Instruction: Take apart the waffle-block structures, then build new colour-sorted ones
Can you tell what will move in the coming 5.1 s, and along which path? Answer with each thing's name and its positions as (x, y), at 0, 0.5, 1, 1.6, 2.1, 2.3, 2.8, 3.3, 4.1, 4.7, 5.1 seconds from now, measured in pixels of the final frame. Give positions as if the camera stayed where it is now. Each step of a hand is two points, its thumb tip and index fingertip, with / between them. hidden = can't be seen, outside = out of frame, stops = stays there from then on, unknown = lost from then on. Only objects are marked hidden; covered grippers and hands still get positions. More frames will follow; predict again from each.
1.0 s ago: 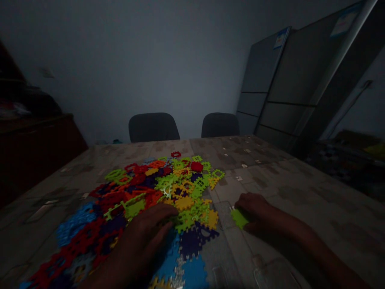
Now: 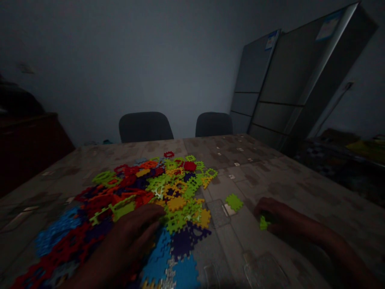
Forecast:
green square waffle block with window holes: (179, 218) (179, 218) (179, 218) (179, 218) hidden hidden hidden hidden (218, 268) (212, 272) (212, 272)
green square waffle block with cut-outs: hidden hidden hidden hidden hidden hidden hidden hidden hidden (186, 215) (187, 225)
left hand: (161, 222)/(166, 218) (149, 211)/(153, 204) (135, 219)/(146, 209) (168, 232)/(172, 225) (173, 223)/(172, 231) (179, 223)/(189, 220) (177, 221)/(190, 215) unknown
right hand: (272, 228)/(258, 219) (238, 214)/(226, 201) (231, 203)/(224, 195) (220, 208)/(213, 205) (223, 206)/(214, 201) (233, 190)/(223, 187) (234, 190)/(225, 188) (229, 195)/(221, 192) (226, 198)/(217, 194) (222, 205)/(213, 202) (222, 205)/(212, 202)

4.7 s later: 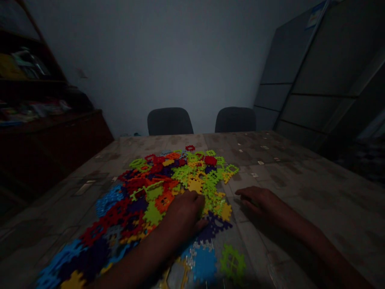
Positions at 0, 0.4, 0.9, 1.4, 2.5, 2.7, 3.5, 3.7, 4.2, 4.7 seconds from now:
green square waffle block with window holes: (232, 262) (232, 262) (232, 262) (240, 258) (234, 264) (233, 260) (235, 258) (236, 260) (237, 261) (234, 264)
green square waffle block with cut-outs: (208, 205) (210, 213) hidden hidden hidden hidden hidden hidden hidden hidden
left hand: (202, 218)/(202, 207) (213, 223)/(220, 195) (219, 246)/(230, 218) (228, 279)/(249, 241) (223, 284)/(243, 242) (226, 283)/(243, 239) (220, 271)/(245, 236) (218, 264)/(249, 239) (222, 279)/(247, 242) (224, 279)/(232, 249)
right hand: (244, 201)/(234, 197) (244, 201)/(233, 196) (248, 198)/(237, 193) (248, 197)/(238, 191) (248, 199)/(238, 192) (248, 199)/(238, 192) (249, 199)/(240, 191) (249, 198)/(240, 191) (249, 200)/(240, 191) (234, 206)/(223, 201)

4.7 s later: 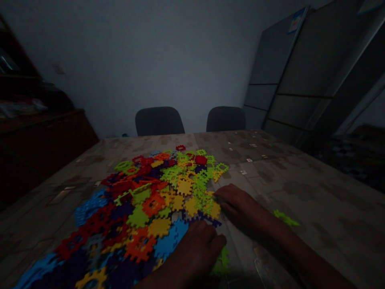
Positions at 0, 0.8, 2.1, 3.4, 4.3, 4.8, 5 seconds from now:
green square waffle block with cut-outs: hidden (202, 191) (202, 190) (218, 239) hidden hidden hidden
left hand: (214, 278)/(222, 247) (216, 259)/(220, 247) (185, 196)/(188, 197) (206, 244)/(226, 209) (211, 281)/(228, 232) (217, 282)/(227, 232) (208, 283)/(225, 233)
right hand: (223, 204)/(213, 200) (216, 197)/(218, 202) (215, 193)/(211, 186) (232, 186)/(225, 182) stops

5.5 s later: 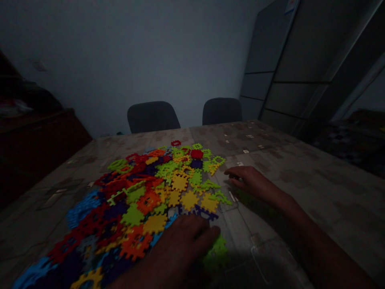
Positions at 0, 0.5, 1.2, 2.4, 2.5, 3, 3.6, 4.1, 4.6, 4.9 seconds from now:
green square waffle block with window holes: (215, 254) (214, 256) (221, 255) (220, 249) (221, 249) (220, 249) (222, 248) (222, 249) (221, 249) (220, 246)
green triangle waffle block: (221, 198) (221, 198) (221, 198) (221, 198) (221, 198) (221, 198) (221, 198) (221, 198) (220, 199) (227, 191)
left hand: (198, 267)/(221, 230) (196, 261)/(226, 239) (221, 274)/(222, 226) (214, 245)/(220, 226) (217, 245)/(220, 226) (216, 239)/(220, 227) (216, 238)/(219, 228) (213, 239)/(219, 230) (210, 238)/(218, 230) (204, 235)/(218, 223)
right hand: (230, 179)/(223, 176) (229, 185)/(221, 182) (228, 188)/(221, 187) (224, 204)/(218, 195) (224, 202)/(217, 193) (209, 189)/(207, 189) (226, 192)/(228, 194) (226, 204)/(217, 192) (227, 204)/(217, 196) (233, 195)/(224, 187)

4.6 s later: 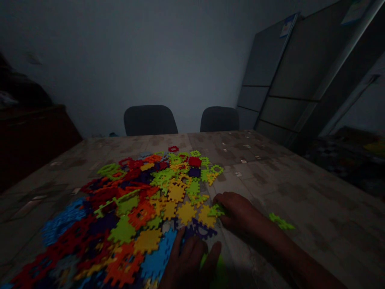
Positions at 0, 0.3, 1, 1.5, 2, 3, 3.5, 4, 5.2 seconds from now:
green square waffle block with window holes: (220, 271) (219, 268) (243, 206) (247, 204) (250, 206) stops
green triangle waffle block: (217, 211) (225, 203) (283, 216) (275, 220) (274, 220) (274, 220) hidden hidden (260, 200)
left hand: (207, 257)/(216, 247) (200, 253)/(216, 240) (237, 215)/(237, 185) (246, 214)/(243, 186) (248, 216)/(245, 191) (238, 224)/(237, 193) (238, 219)/(241, 192) (239, 219)/(242, 193) (248, 222)/(246, 194)
right hand: (226, 218)/(215, 208) (231, 209)/(223, 199) (292, 225)/(279, 213) (285, 232)/(268, 211) (283, 231)/(265, 212) (286, 233)/(268, 220) (265, 218)/(261, 212) (266, 221)/(258, 212) (267, 208)/(256, 197)

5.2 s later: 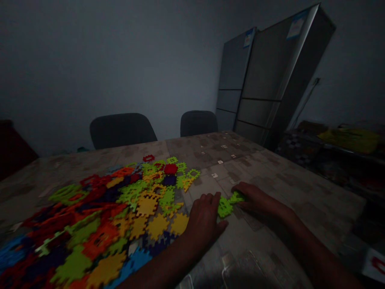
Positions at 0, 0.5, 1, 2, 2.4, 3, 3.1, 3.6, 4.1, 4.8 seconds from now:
right hand: (241, 205)/(231, 196) (243, 205)/(230, 196) (242, 202)/(226, 193) (243, 198)/(231, 186) (237, 196)/(231, 191) (232, 195)/(228, 189) (233, 193)/(230, 190) (233, 195)/(229, 192) (243, 198)/(227, 188) (235, 197)/(233, 192)

